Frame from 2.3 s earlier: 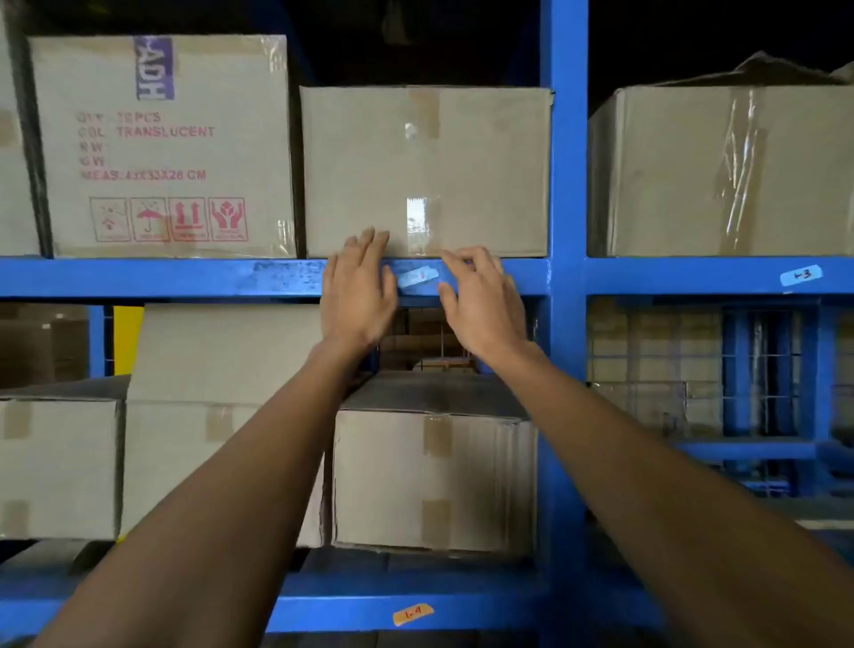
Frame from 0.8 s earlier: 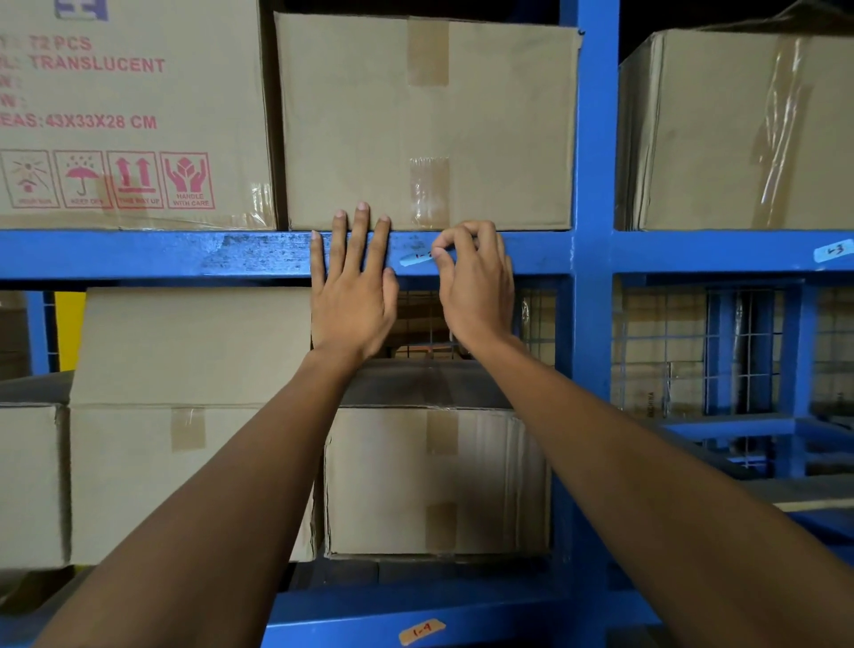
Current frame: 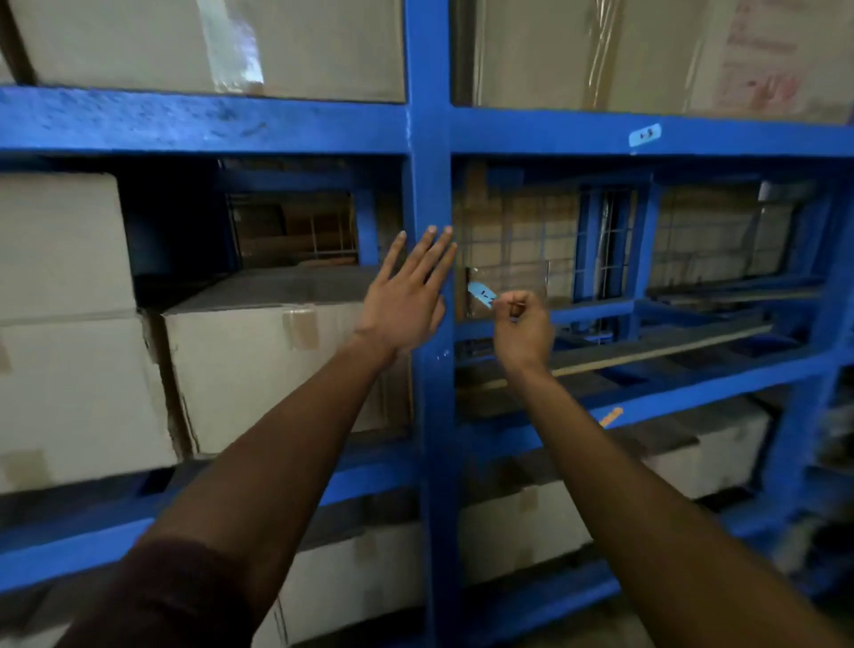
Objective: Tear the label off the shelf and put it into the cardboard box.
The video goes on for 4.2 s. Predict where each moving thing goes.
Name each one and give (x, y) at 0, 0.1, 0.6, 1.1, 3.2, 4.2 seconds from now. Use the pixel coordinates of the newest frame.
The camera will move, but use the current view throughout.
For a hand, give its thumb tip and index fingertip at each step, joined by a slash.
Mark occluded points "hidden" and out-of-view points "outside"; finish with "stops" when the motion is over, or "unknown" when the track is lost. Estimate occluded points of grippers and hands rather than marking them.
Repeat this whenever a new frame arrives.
light blue sticker label: (483, 294) (488, 334) (505, 545) outside outside outside
left hand: (440, 297)/(447, 246) (449, 342)/(458, 296) (449, 561)/(468, 516) outside/(488, 638) (653, 617)/(635, 614) (590, 521)/(596, 521)
right hand: (501, 298)/(498, 302) (507, 341)/(504, 344) (526, 552)/(526, 554) outside outside (633, 529)/(629, 519)

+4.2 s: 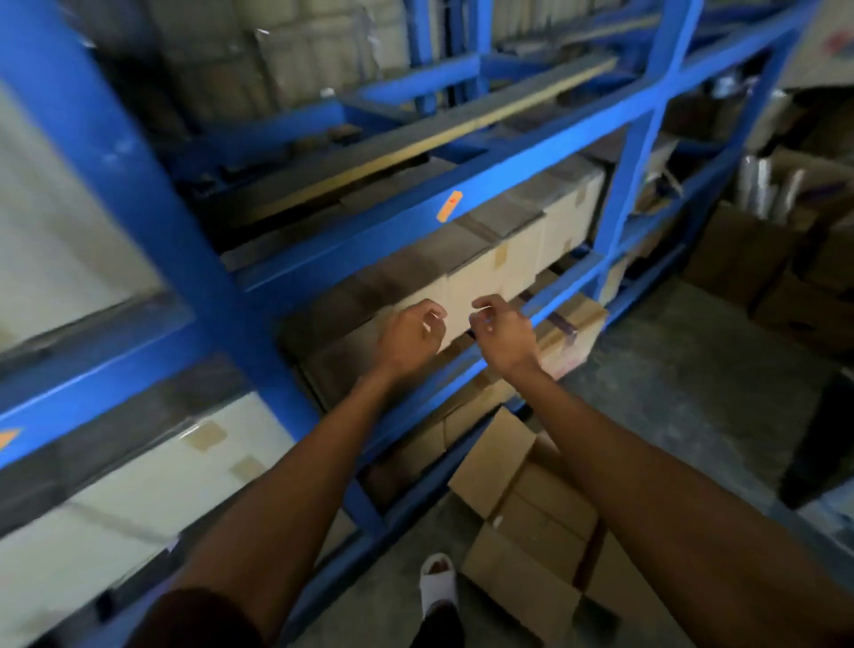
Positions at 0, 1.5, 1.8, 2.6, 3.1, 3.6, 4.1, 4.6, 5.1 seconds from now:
orange sticker label: (7, 438) (7, 438) (9, 440) (23, 436) (192, 385) (352, 383) (446, 456) (522, 464) (559, 470)
left hand: (436, 323)/(442, 321) outside outside outside (5, 482)/outside (258, 415)/(282, 368) (348, 476)/(367, 456) (435, 409)/(438, 408) (513, 366)/(501, 366)
right hand: (478, 317)/(475, 308) (9, 457)/(8, 433) (4, 451)/(9, 430) outside/(4, 443) (171, 402)/(168, 400) (347, 394)/(345, 397) (450, 452)/(447, 455) (525, 448)/(524, 450) (575, 454)/(573, 455)

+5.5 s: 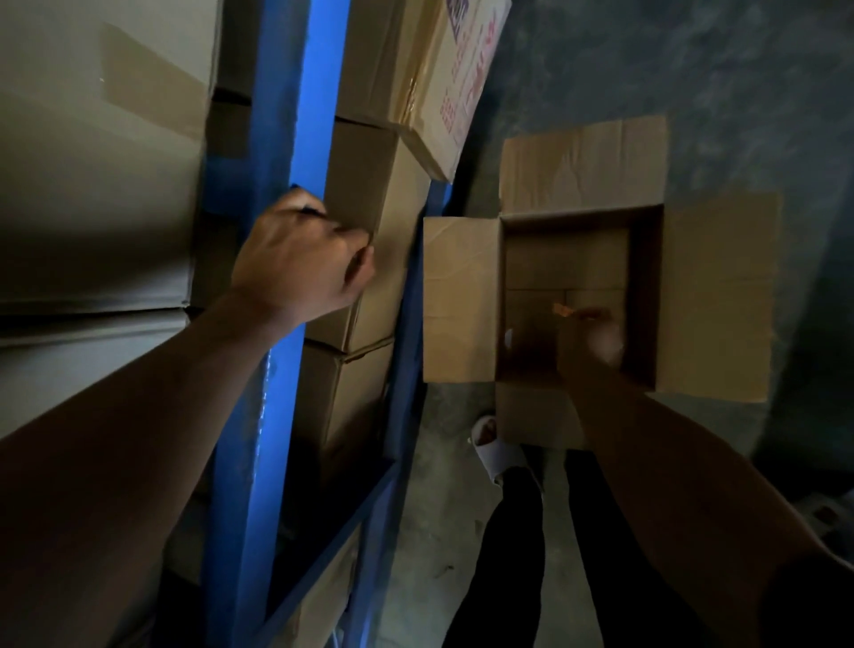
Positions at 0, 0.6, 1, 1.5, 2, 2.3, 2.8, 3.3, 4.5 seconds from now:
orange sticker label: (546, 290) (529, 315) stops
left hand: (369, 240)/(342, 254) (365, 246)/(341, 258) (317, 295)/(336, 288) unknown

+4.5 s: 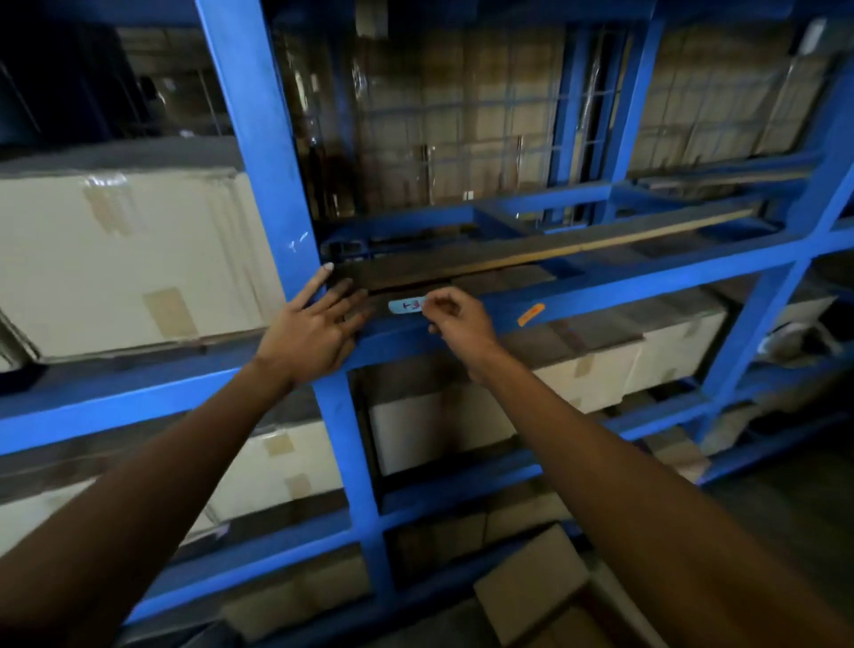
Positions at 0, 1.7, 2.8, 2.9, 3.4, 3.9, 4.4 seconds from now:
light blue sticker label: (407, 305) outside outside stops
left hand: (351, 334)/(362, 309) (540, 489)/(534, 487) (565, 489)/(557, 482) (566, 489)/(556, 483) (593, 472)/(600, 478) (597, 387)/(607, 388) (500, 313)/(506, 282)
right hand: (426, 307)/(423, 306) (603, 618)/(602, 625) unknown

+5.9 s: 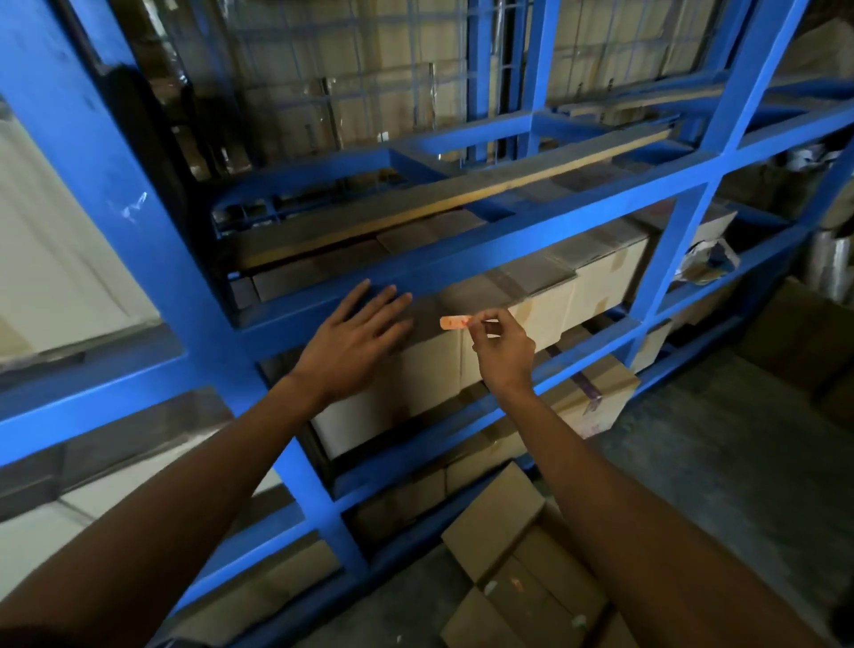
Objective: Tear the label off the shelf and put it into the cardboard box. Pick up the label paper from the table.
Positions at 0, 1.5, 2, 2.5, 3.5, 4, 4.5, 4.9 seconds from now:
orange sticker label: (456, 322) (546, 544) hidden hidden hidden hidden hidden hidden
left hand: (379, 349)/(398, 322) (494, 438)/(486, 436) (499, 438)/(488, 436) (496, 441)/(486, 437) outside unknown
right hand: (477, 320)/(474, 323) (552, 552)/(551, 555) unknown

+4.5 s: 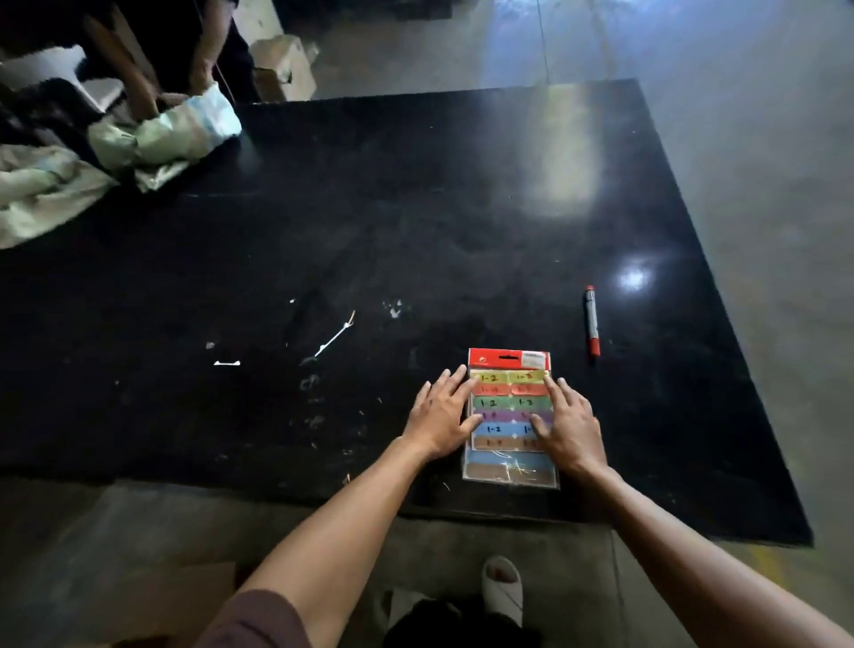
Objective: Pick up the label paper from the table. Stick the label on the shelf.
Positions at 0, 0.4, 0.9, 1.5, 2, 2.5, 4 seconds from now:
sheet of colorful numbered labels: (510, 410) (510, 410) (512, 411) (511, 416) (453, 380) (124, 489) hidden
left hand: (480, 415)/(473, 371) (490, 423)/(481, 376) (493, 390)/(483, 365) (486, 387)/(485, 383) (430, 369)/(432, 356) (98, 472)/(91, 470) unknown
right hand: (529, 414)/(548, 376) (540, 375)/(550, 359) (541, 374)/(546, 372) (540, 379)/(545, 377) (478, 330)/(473, 326) (99, 413)/(95, 413) unknown

